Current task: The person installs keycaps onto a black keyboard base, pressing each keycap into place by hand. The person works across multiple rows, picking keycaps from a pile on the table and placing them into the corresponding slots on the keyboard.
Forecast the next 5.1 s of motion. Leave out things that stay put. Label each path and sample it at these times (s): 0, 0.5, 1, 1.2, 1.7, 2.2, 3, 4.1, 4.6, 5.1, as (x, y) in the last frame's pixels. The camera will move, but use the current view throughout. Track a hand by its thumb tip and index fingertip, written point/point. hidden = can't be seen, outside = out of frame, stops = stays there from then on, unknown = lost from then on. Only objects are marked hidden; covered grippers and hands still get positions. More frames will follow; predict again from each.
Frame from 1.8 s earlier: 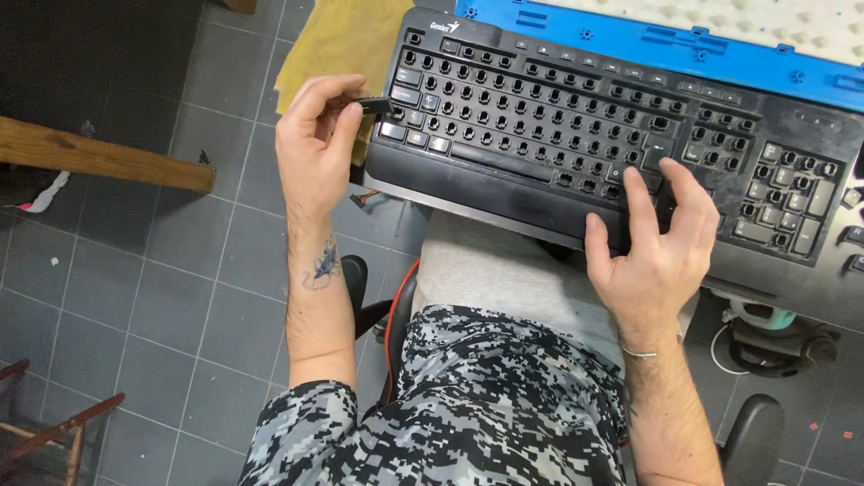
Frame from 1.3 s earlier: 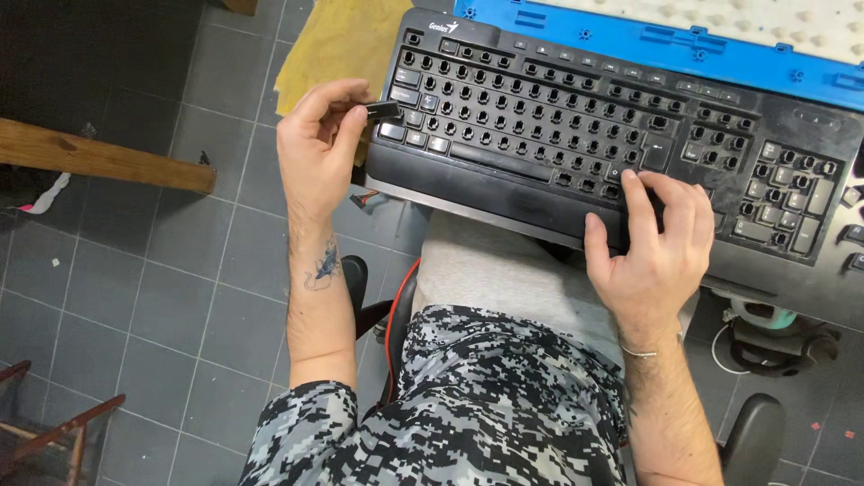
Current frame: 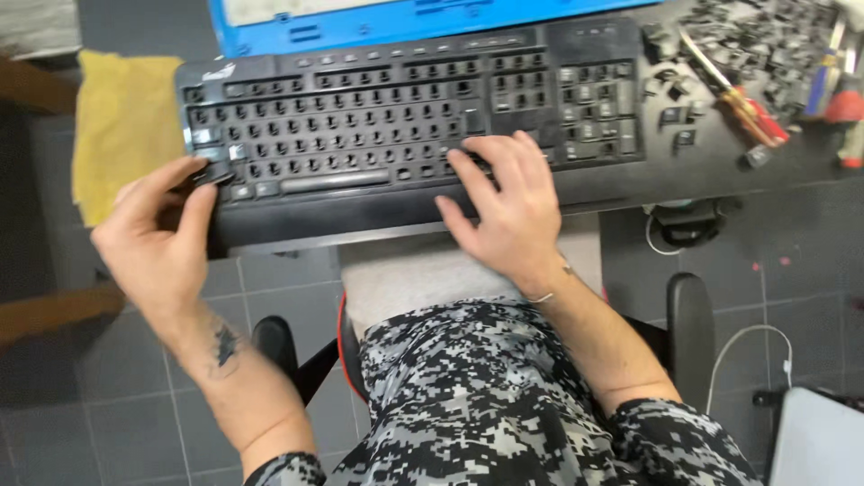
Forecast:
wide black keycap: (212, 174) (220, 174) (219, 173) (216, 174) (206, 177) (204, 178) (205, 178) (205, 179) (216, 178) (194, 175)
left hand: (207, 185)/(195, 161) (208, 183)/(208, 174) (201, 181)/(205, 171) (206, 184)/(206, 173) (199, 188)/(177, 155) (186, 185)/(191, 171) (193, 188)/(195, 181) (190, 188)/(196, 170) (207, 179)/(217, 172) (182, 186)/(157, 137)
right hand: (444, 190)/(454, 155) (447, 206)/(452, 196) (446, 215)/(447, 217) (444, 221)/(447, 218) (452, 217)/(452, 220) stops

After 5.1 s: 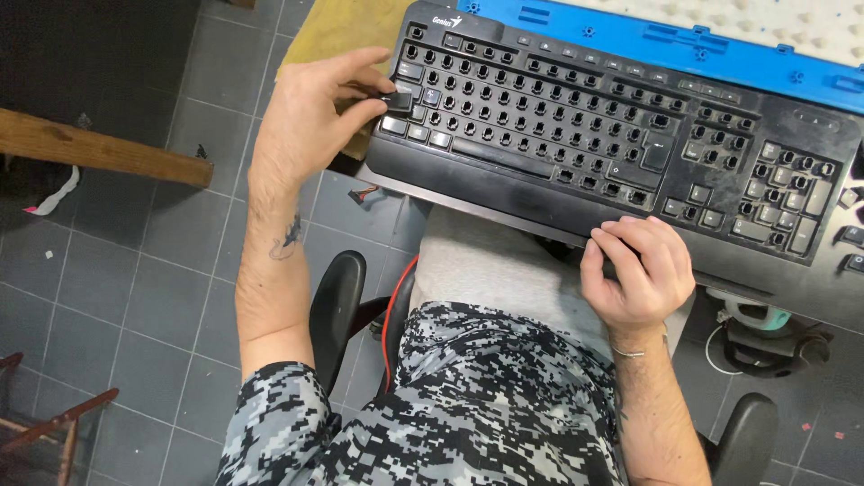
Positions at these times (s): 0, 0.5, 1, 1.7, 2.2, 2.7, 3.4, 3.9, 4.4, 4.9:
wide black keycap: (398, 101) (399, 101) (397, 93) (505, 161) (587, 184) (603, 183) (597, 187) (606, 175) (718, 242) outside
left hand: (381, 106)/(392, 57) (387, 113)/(396, 69) (385, 101)/(395, 85) (491, 163)/(496, 162) (573, 187)/(588, 179) (586, 185)/(605, 171) (580, 185)/(599, 163) (591, 177)/(610, 167) (681, 245)/(700, 248) (677, 254)/(683, 253)
right hand: (602, 232)/(594, 237) (600, 233)/(593, 238) (598, 234)/(594, 235) (593, 236)/(592, 236) (596, 235)/(594, 233) (594, 235)/(596, 234) (594, 235)/(595, 234) (608, 236)/(610, 234) (734, 256)/(737, 255) outside

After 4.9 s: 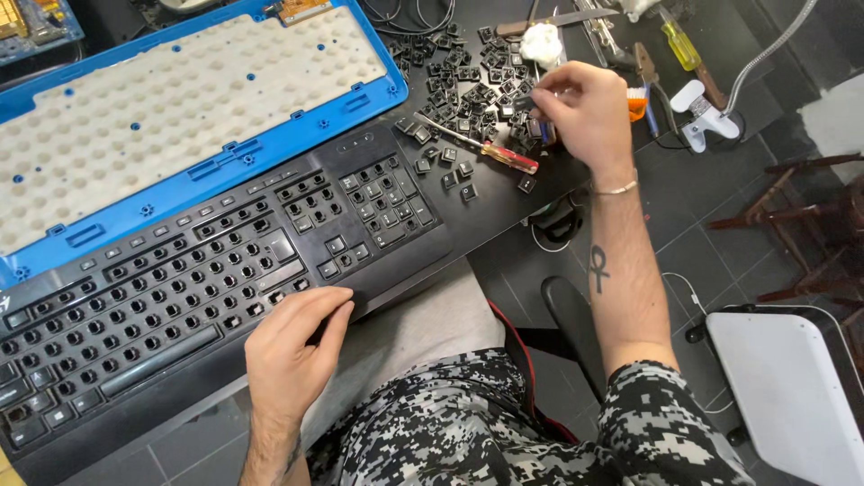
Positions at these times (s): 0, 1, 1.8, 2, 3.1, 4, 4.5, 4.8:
small black keycap: hidden hidden (446, 83) (483, 57) (446, 102) (333, 300) (326, 290) (335, 298)
left hand: (346, 302)/(348, 298) (347, 301)/(350, 296) (341, 300)/(345, 294) (340, 300)/(344, 295) (340, 301)/(342, 294) (327, 302)/(328, 290) stops
right hand: (535, 92)/(535, 92) (473, 101)/(464, 93) (448, 89)/(442, 82) (484, 56)/(476, 48) (444, 102)/(445, 86) (342, 305)/(330, 287) (323, 272)/(306, 256) outside

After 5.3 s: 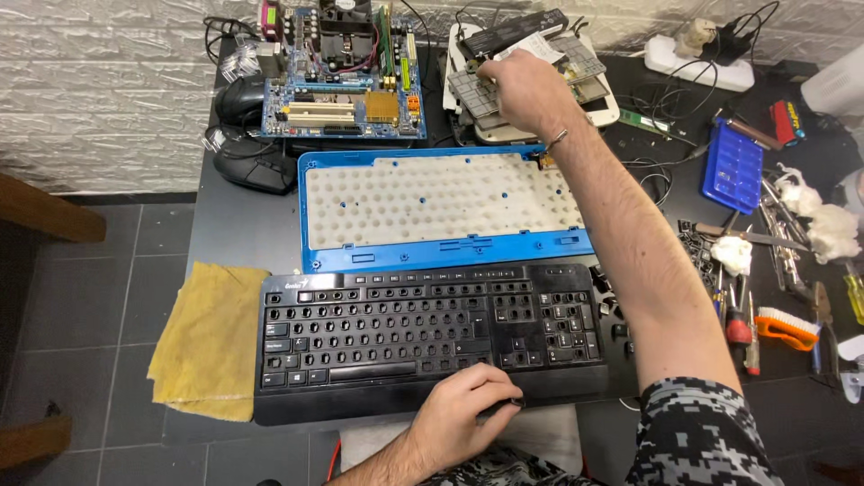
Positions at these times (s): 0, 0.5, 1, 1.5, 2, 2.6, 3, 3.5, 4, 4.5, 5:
small black keycap: (517, 401) (426, 394) (265, 392) (302, 334) (303, 334) hidden hidden hidden hidden hidden hidden
left hand: (516, 402)/(520, 393) (420, 395)/(427, 392) (264, 392)/(261, 394) (300, 343)/(301, 340) (298, 340)/(303, 332) (308, 348)/(310, 325) (305, 350)/(308, 326) (309, 355)/(302, 328) (323, 352)/(316, 327) (306, 354)/(301, 333) (290, 357)/(281, 333)
right hand: (508, 85)/(481, 75) (533, 272)/(515, 262) (531, 354)/(526, 355) (517, 362)/(512, 366) (502, 369)/(496, 371) (429, 387)/(423, 382) (427, 389)/(421, 382) (426, 390)/(422, 384) (498, 374)/(497, 375) (695, 299)/(691, 295) (639, 268)/(640, 254)

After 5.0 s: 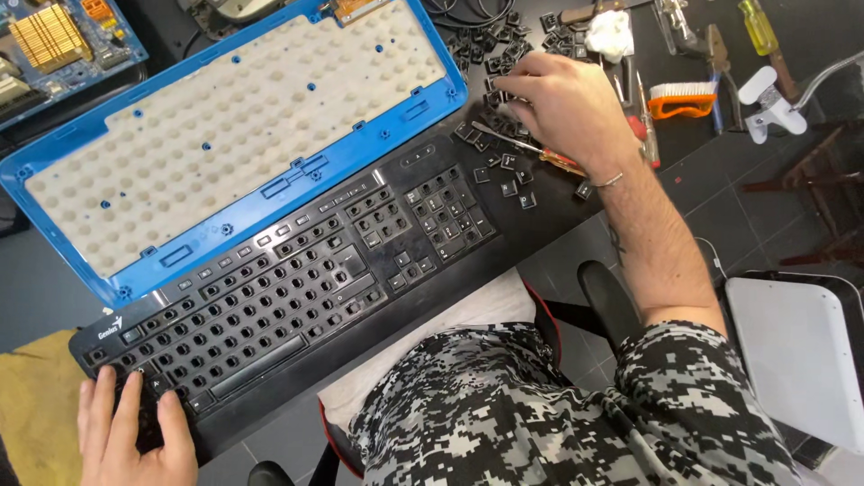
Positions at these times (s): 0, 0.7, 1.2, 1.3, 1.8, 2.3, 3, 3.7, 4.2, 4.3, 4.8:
small black keycap: (497, 97) (514, 82) (584, 106) (571, 109) (530, 96) hidden hidden hidden hidden hidden hidden
small black keycap: hidden hidden hidden hidden hidden hidden hidden hidden (467, 66) (477, 68) (509, 80)
right hand: (501, 109)/(497, 90) (512, 93)/(511, 83) (590, 115)/(568, 111) (580, 116)/(559, 111) (533, 102)/(530, 96) (498, 87)/(493, 72) (508, 104)/(493, 88) (498, 92)/(491, 82) (471, 74)/(461, 52) (476, 75)/(469, 58) (513, 80)/(502, 70)

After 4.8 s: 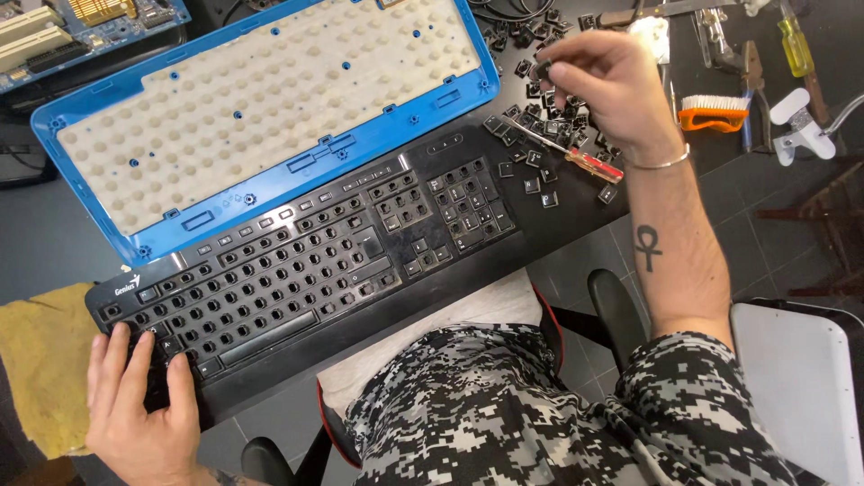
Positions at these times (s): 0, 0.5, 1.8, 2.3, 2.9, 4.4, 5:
small black keycap: (543, 72) (518, 110) (164, 274) (163, 275) (169, 272) stops
right hand: (546, 72)/(537, 60) (519, 114)/(501, 100) (163, 271)/(163, 264) (166, 276)/(167, 274) (181, 272)/(183, 277) stops

